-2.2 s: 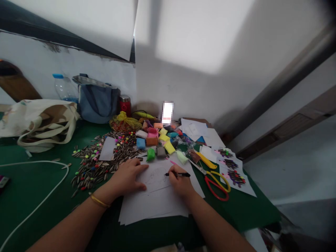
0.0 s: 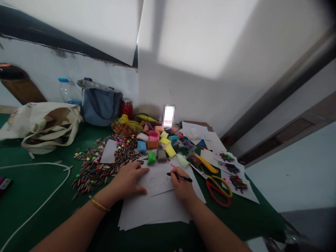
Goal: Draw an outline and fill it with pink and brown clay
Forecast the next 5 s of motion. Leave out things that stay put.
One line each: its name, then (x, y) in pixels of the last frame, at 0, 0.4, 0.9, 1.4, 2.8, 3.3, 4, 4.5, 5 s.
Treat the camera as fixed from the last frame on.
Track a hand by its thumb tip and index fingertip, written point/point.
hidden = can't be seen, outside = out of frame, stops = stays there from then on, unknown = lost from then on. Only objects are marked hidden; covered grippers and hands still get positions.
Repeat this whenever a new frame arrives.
black pen: (180, 177) (179, 177) (180, 177) (180, 177) (182, 175) (180, 167) (174, 163) (172, 161) (172, 161)
right hand: (173, 174)/(170, 176) (173, 175)/(170, 177) (174, 175)/(172, 178) (175, 176)/(172, 179) (175, 170)/(169, 164) (182, 164)/(174, 157) (181, 170)/(177, 172) (174, 172)/(171, 169) (174, 169)/(171, 165)

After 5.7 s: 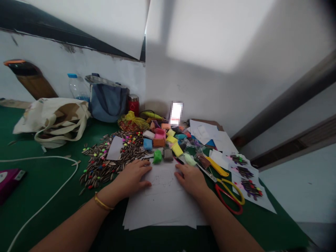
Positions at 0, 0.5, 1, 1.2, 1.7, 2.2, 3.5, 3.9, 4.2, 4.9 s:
clear bag of pale pink clay: hidden hidden (169, 144) (169, 143) (167, 157) (162, 169) (162, 170) (158, 170) (157, 174) (161, 175)
left hand: (149, 184)/(153, 169) (149, 185)/(153, 169) (149, 186)/(153, 168) (149, 186)/(153, 168) (153, 171)/(154, 164) (158, 173)/(155, 177) (154, 170)/(151, 175) (156, 176)/(152, 173) (153, 176)/(156, 171) (159, 175)/(159, 180)
right hand: (177, 173)/(176, 167) (181, 167)/(180, 164) (170, 144)/(172, 143) (172, 138)/(171, 140) (171, 157)/(169, 154) (157, 180)/(161, 165) (168, 172)/(165, 168) (165, 175)/(159, 169) (163, 177)/(158, 173) (161, 175)/(163, 175)

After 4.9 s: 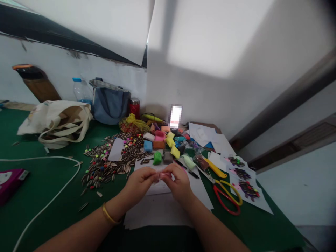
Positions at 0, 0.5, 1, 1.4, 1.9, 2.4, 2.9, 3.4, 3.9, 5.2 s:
clear bag of pale pink clay: (162, 175) (159, 174) (159, 174) (160, 171) (162, 168) (162, 170) (161, 170) (162, 176) (162, 177) (166, 169)
left hand: (159, 175)/(159, 180) (157, 172)/(153, 176) (156, 170)/(154, 175) (156, 169)/(147, 167) (155, 170)/(154, 168) (156, 172)/(162, 168) (157, 174)/(162, 166) (161, 179)/(164, 177) (160, 180)/(162, 178) (154, 168)/(154, 169)
right hand: (161, 175)/(163, 175) (163, 174)/(160, 174) (163, 173)/(163, 174) (160, 180)/(162, 169) (165, 172)/(166, 164) (167, 170)/(164, 165) (167, 169)/(165, 170) (162, 176)/(164, 176) (161, 177)/(164, 177) (168, 167)/(170, 169)

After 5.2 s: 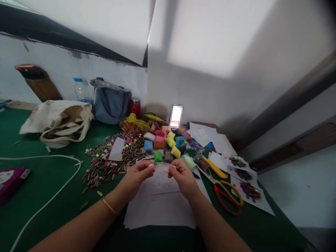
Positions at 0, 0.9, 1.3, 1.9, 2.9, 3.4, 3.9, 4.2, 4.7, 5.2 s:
clear bag of pale pink clay: (166, 169) (176, 162) (183, 161) stops
small piece of pink clay: (152, 166) (152, 168) (159, 181) (159, 179) (159, 179) (160, 177) stops
left hand: (155, 167)/(154, 168) (153, 165)/(153, 171) (161, 176)/(160, 180) (162, 178)/(164, 182) (161, 177)/(159, 186) (162, 177)/(160, 183) (162, 176)/(160, 182) (161, 176)/(160, 180) (161, 175)/(159, 180) (163, 177)/(161, 178)
right hand: (169, 167)/(170, 169) (177, 166)/(171, 160) (158, 184)/(156, 174) (160, 179)/(156, 176) (160, 181)/(157, 176) (160, 182)/(157, 174) (160, 179)/(157, 173) stops

